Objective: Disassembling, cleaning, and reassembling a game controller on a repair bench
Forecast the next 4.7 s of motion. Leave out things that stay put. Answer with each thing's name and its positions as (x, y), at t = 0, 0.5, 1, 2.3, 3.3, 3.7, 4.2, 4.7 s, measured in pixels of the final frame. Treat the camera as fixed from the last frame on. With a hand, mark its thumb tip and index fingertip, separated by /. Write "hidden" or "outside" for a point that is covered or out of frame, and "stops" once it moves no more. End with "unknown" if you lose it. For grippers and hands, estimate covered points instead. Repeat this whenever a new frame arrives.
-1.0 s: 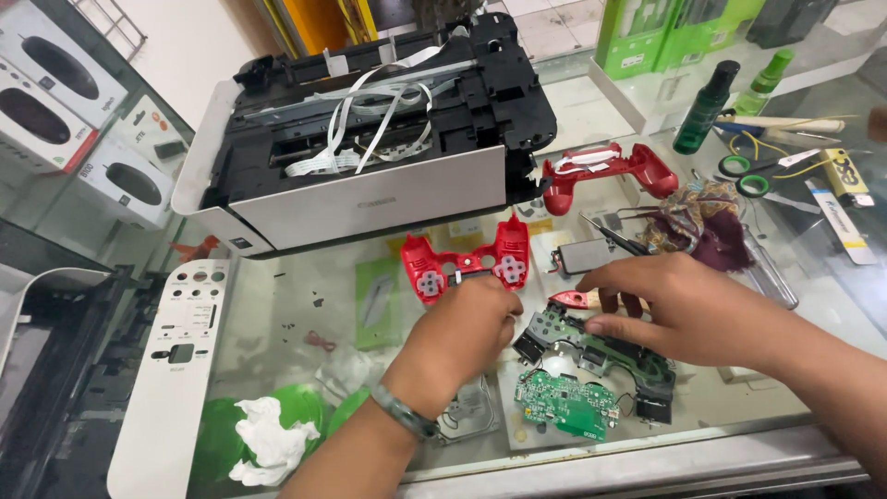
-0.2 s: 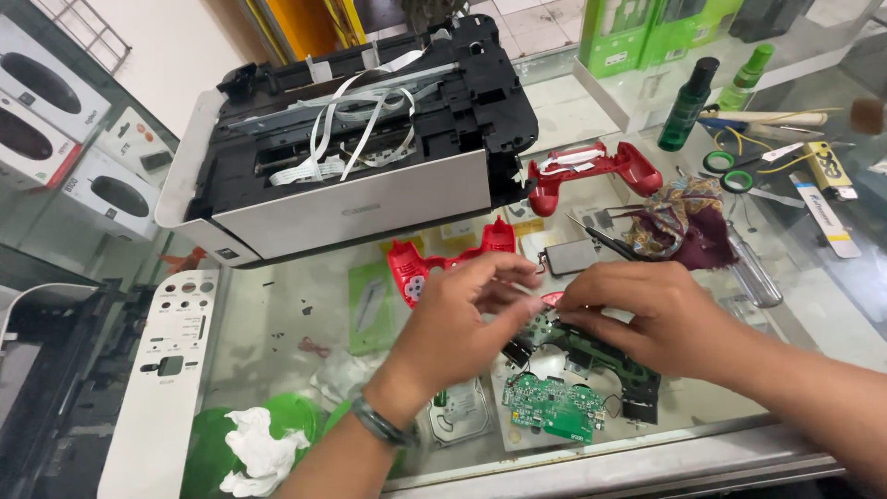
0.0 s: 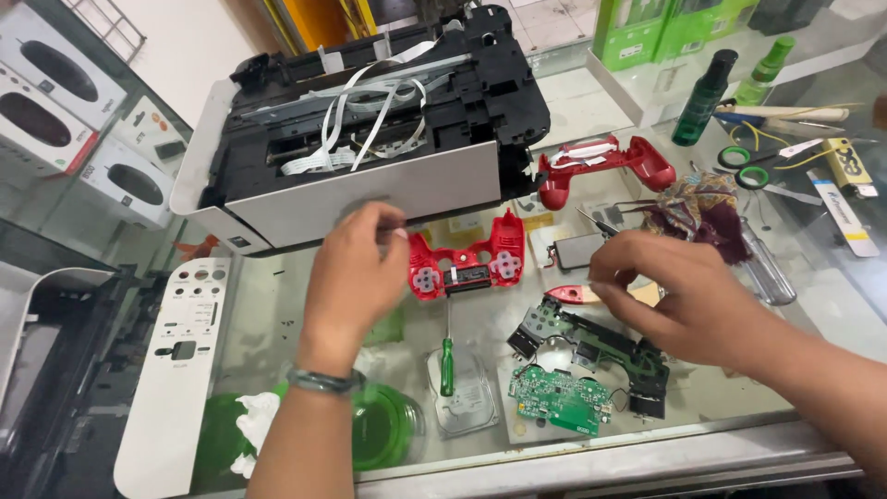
red controller front shell with button pads: (466, 263) (476, 256) (499, 235) (523, 235) (528, 235) (540, 249) (559, 268) (570, 273)
small dark controller button piece: hidden hidden (601, 226) (613, 233) (618, 238) (621, 238) (628, 259) hidden
left hand: (404, 238)/(407, 229) (432, 239)/(427, 254) (438, 243)/(457, 229) (452, 254)/(469, 243) (455, 257)/(471, 243) (461, 253)/(500, 254) (472, 266)/(512, 273) (494, 246)/(499, 214)
right hand: (597, 289)/(600, 284) (601, 281)/(601, 271) (609, 263)/(600, 253) (626, 264)/(633, 241) (649, 244)/(645, 240) (636, 261)/(640, 248) (643, 274)/(639, 272) (637, 233)/(639, 230)

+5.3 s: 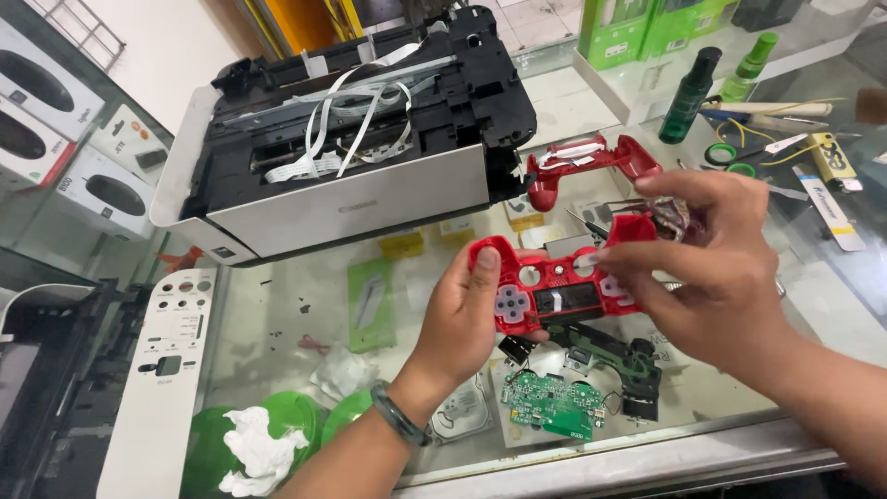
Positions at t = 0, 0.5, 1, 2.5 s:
red controller front shell with button pads: (561, 280) (571, 297) (572, 301) (578, 304)
left hand: (491, 252)/(519, 260) (513, 274)/(544, 270) (515, 276)/(545, 276) (497, 266)/(536, 275)
right hand: (608, 254)/(601, 257) (591, 278)/(589, 276) (589, 280)/(596, 274) (626, 274)/(633, 278)

